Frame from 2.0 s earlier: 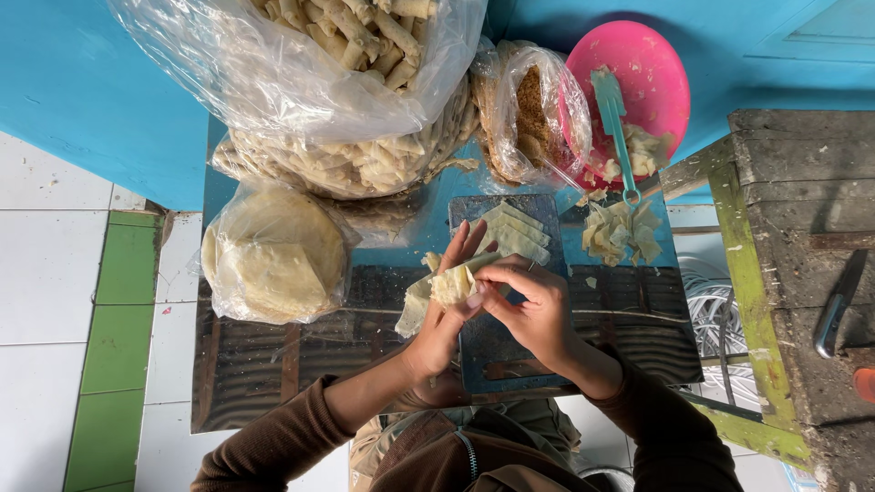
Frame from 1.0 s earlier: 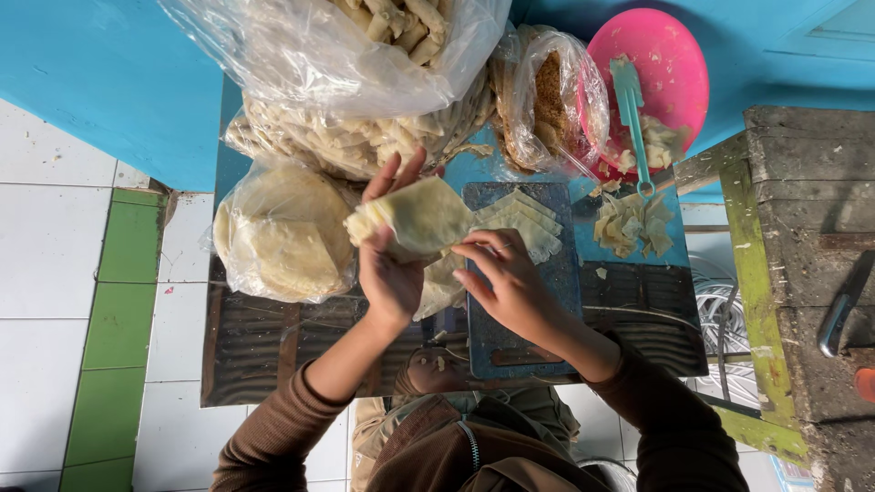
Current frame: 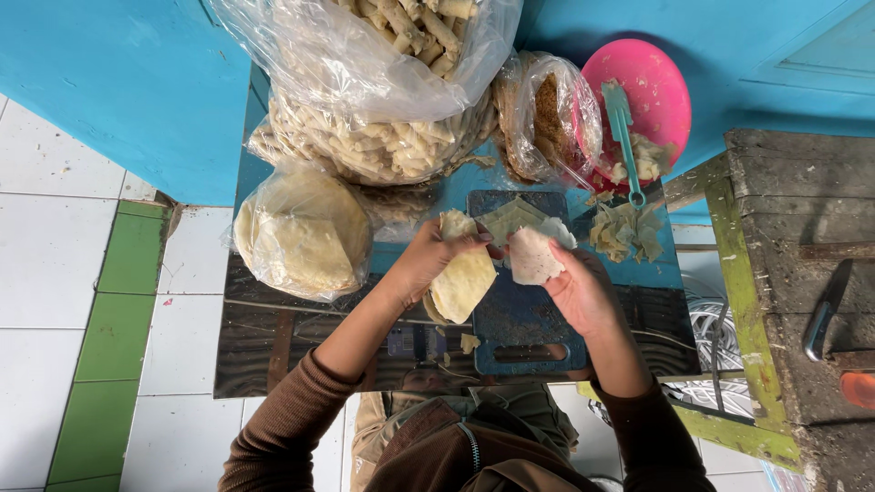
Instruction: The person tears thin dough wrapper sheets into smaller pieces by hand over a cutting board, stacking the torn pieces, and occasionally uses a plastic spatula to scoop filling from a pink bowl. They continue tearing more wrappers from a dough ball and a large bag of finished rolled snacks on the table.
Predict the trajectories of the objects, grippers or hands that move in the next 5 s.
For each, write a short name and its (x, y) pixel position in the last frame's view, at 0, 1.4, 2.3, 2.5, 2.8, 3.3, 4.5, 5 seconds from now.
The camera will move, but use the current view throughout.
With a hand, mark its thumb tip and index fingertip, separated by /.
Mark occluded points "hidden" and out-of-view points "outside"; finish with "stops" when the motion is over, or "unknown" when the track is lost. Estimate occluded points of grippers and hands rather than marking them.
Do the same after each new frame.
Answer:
stack of pale dough wrappers: (461, 277) (453, 281) (459, 278) (460, 273) (465, 271) (498, 234) (527, 190) (518, 190)
thin dough wrapper sheet: (536, 254) (520, 248) (522, 238) (522, 236) (525, 232) hidden hidden hidden
left hand: (482, 238)/(487, 234) (501, 248)/(492, 248) (505, 241)/(499, 244) (502, 235)/(498, 237) (502, 223)/(494, 237) (473, 195)/(504, 198) (527, 229)/(511, 175) (521, 234)/(505, 179)
right hand: (561, 245)/(545, 244) (542, 227)/(537, 226) (549, 233)/(553, 222) (552, 230)/(556, 219) (553, 231)/(559, 215) (543, 244)/(541, 222) (534, 220)/(546, 204) (535, 214)/(539, 200)

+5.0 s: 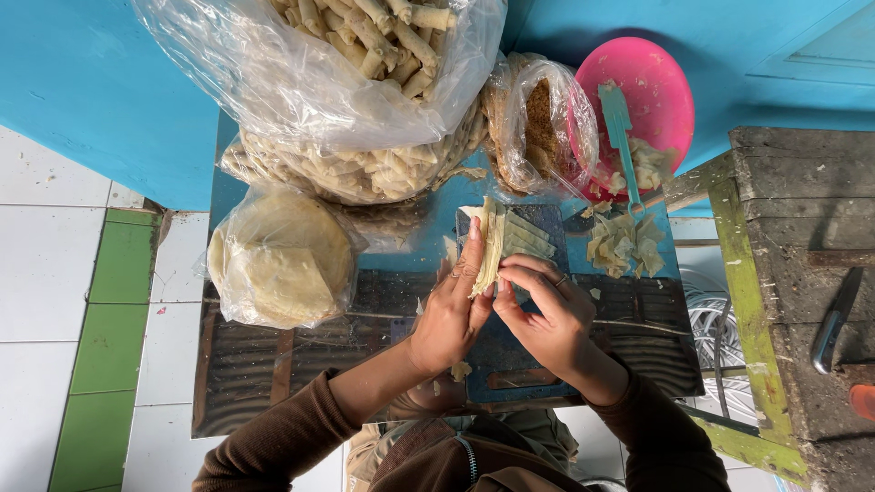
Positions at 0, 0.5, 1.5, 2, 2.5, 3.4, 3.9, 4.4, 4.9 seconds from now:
stack of pale dough wrappers: (485, 247) (487, 258) (483, 256) (478, 258) (450, 243) (468, 260) (472, 269) (479, 298) (462, 266)
thin dough wrapper sheet: hidden hidden hidden (500, 265) (493, 242) (568, 234) (494, 276) (522, 280) (522, 282)
left hand: (491, 292)/(473, 232) (485, 286)/(487, 246) (466, 284)/(482, 248) (481, 287)/(478, 238) (430, 235)/(448, 218) (438, 245)/(457, 241) (454, 257)/(474, 252) (481, 265)/(484, 272) (451, 238)/(461, 240)
right hand: (503, 277)/(506, 265) (498, 282)/(500, 269) (484, 296)/(498, 283) (504, 275)/(516, 266) (524, 247)/(520, 230) (579, 244)/(579, 217) (558, 253)/(551, 245) (529, 279)/(535, 279) (530, 283)/(536, 281)

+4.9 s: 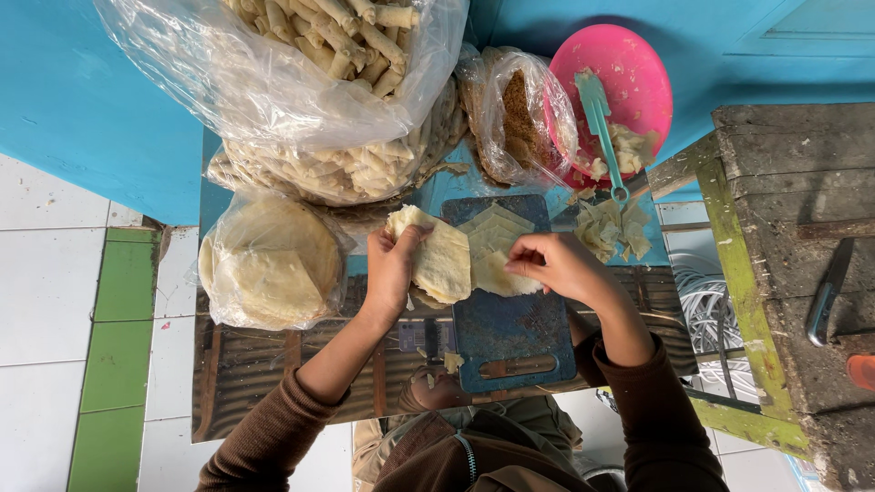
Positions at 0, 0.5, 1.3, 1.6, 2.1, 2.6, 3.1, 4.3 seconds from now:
stack of pale dough wrappers: (436, 256) (437, 256) (507, 245) (655, 187) (714, 192) (722, 191) (718, 185) (502, 237)
left hand: (423, 228)/(435, 230) (426, 228)/(441, 226) (498, 311)/(482, 242) (651, 450)/(650, 383) (703, 446)/(701, 388) outside/(661, 468) (672, 473)/(668, 445) (495, 264)/(480, 207)
right hand: (506, 268)/(512, 266) (509, 265)/(523, 255) (520, 249)/(528, 215) (678, 197)/(668, 175) (741, 204)/(729, 181) (750, 204)/(729, 179) (741, 196)/(716, 170) (507, 272)/(517, 256)

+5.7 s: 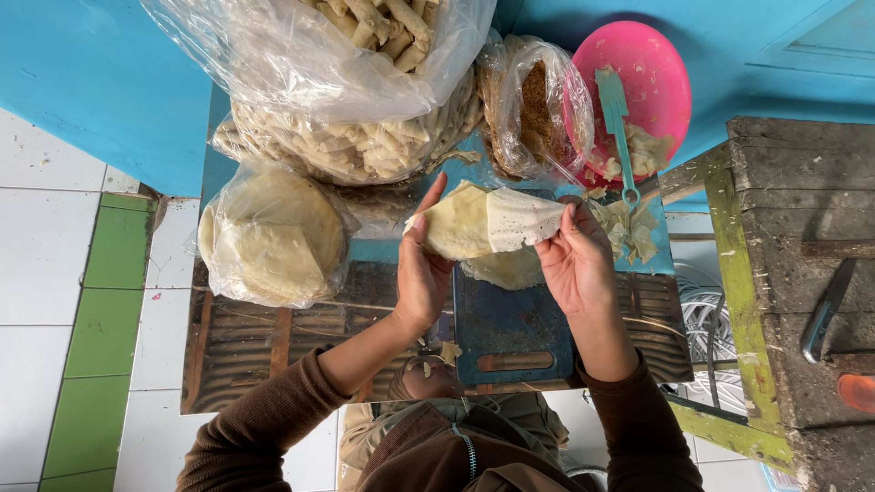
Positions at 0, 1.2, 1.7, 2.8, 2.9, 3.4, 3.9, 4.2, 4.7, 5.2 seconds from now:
stack of pale dough wrappers: (455, 224) (461, 246) (431, 258) (434, 250) (435, 251) (447, 260) (447, 276) (440, 288) stops
thin dough wrapper sheet: (522, 219) (494, 270) (465, 276) (508, 276) (504, 277) (491, 290) stops
left hand: (419, 217)/(441, 178) (431, 231)/(472, 209) (405, 237)/(443, 228) (389, 246)/(417, 213) (389, 247)/(418, 215) (401, 254)/(429, 219) (424, 312)/(435, 235) (428, 340)/(425, 260) (426, 337)/(424, 252) (431, 315)/(426, 248)
right hand: (574, 209)/(566, 205) (539, 232)/(534, 204) (499, 267)/(502, 262) (512, 273)/(537, 254) (508, 273)/(530, 248) (504, 255)/(523, 253) (448, 308)/(458, 297) (445, 324)/(456, 314) (450, 318)/(452, 306) (448, 319)/(447, 307)

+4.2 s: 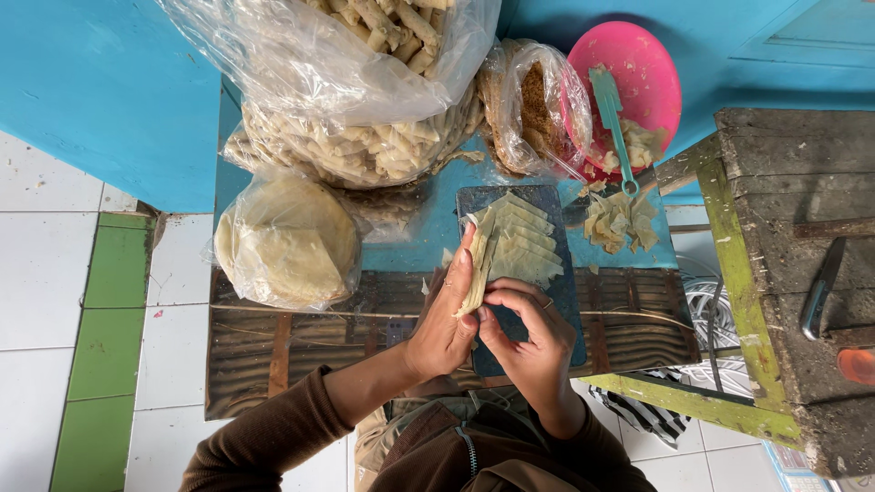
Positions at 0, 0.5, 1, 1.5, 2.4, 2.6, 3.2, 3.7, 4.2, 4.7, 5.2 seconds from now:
stack of pale dough wrappers: (476, 271) (472, 272) (473, 268) (479, 271) (458, 266) (463, 269) (477, 271) (466, 288) (470, 304) (447, 261) (476, 262)
thin dough wrapper sheet: hidden hidden hidden hidden (489, 267) (511, 268) (582, 278) (492, 293) (514, 295) (512, 282) hidden
left hand: (468, 319)/(460, 244) (466, 317)/(457, 238) (466, 298)/(458, 235) (477, 298)/(474, 237) (436, 249)/(454, 213) (432, 252)/(455, 219) (430, 252)/(460, 222) (445, 263)/(482, 246) (439, 264)/(479, 260) (398, 242)/(433, 214) (439, 251)/(458, 213)
right hand: (480, 306)/(492, 294) (482, 301)/(484, 289) (481, 302)/(479, 290) (479, 290)/(479, 281) (520, 270)/(511, 265) (553, 262)/(541, 258) (620, 279)/(615, 270) (507, 292)/(514, 268) (526, 287)/(527, 279) (529, 267)/(533, 259) (494, 282)/(503, 272)

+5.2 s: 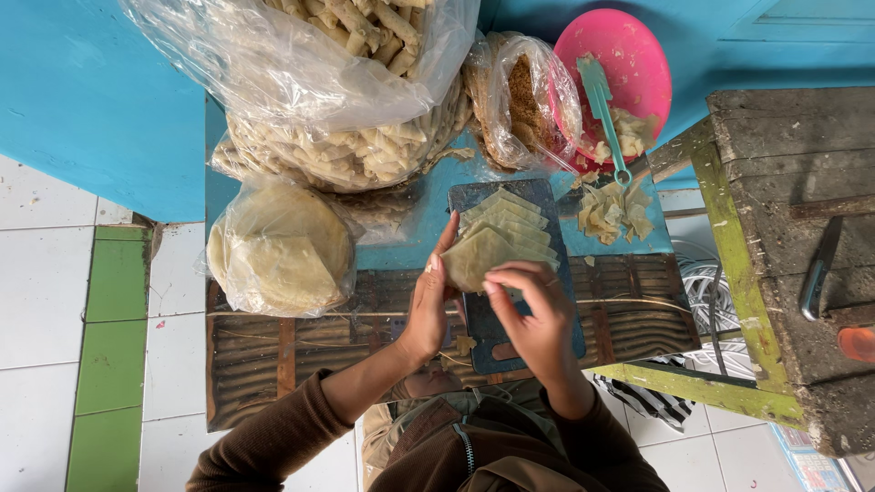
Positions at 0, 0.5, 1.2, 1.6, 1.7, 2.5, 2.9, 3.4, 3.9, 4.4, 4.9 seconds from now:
stack of pale dough wrappers: (473, 260) (471, 259) (434, 265) stops
left hand: (433, 254)/(451, 214) (453, 271)/(452, 214) (470, 308)/(445, 255) (613, 462)/(640, 455) (613, 465)/(641, 456) (633, 406)/(678, 388) (645, 378)/(653, 364) (654, 320)/(666, 301) (628, 338)/(649, 322) (638, 401)/(636, 366) (587, 373)/(616, 361)
right hand: (490, 282)/(499, 271) (478, 278)/(478, 268) (850, 296)/(812, 273) unknown

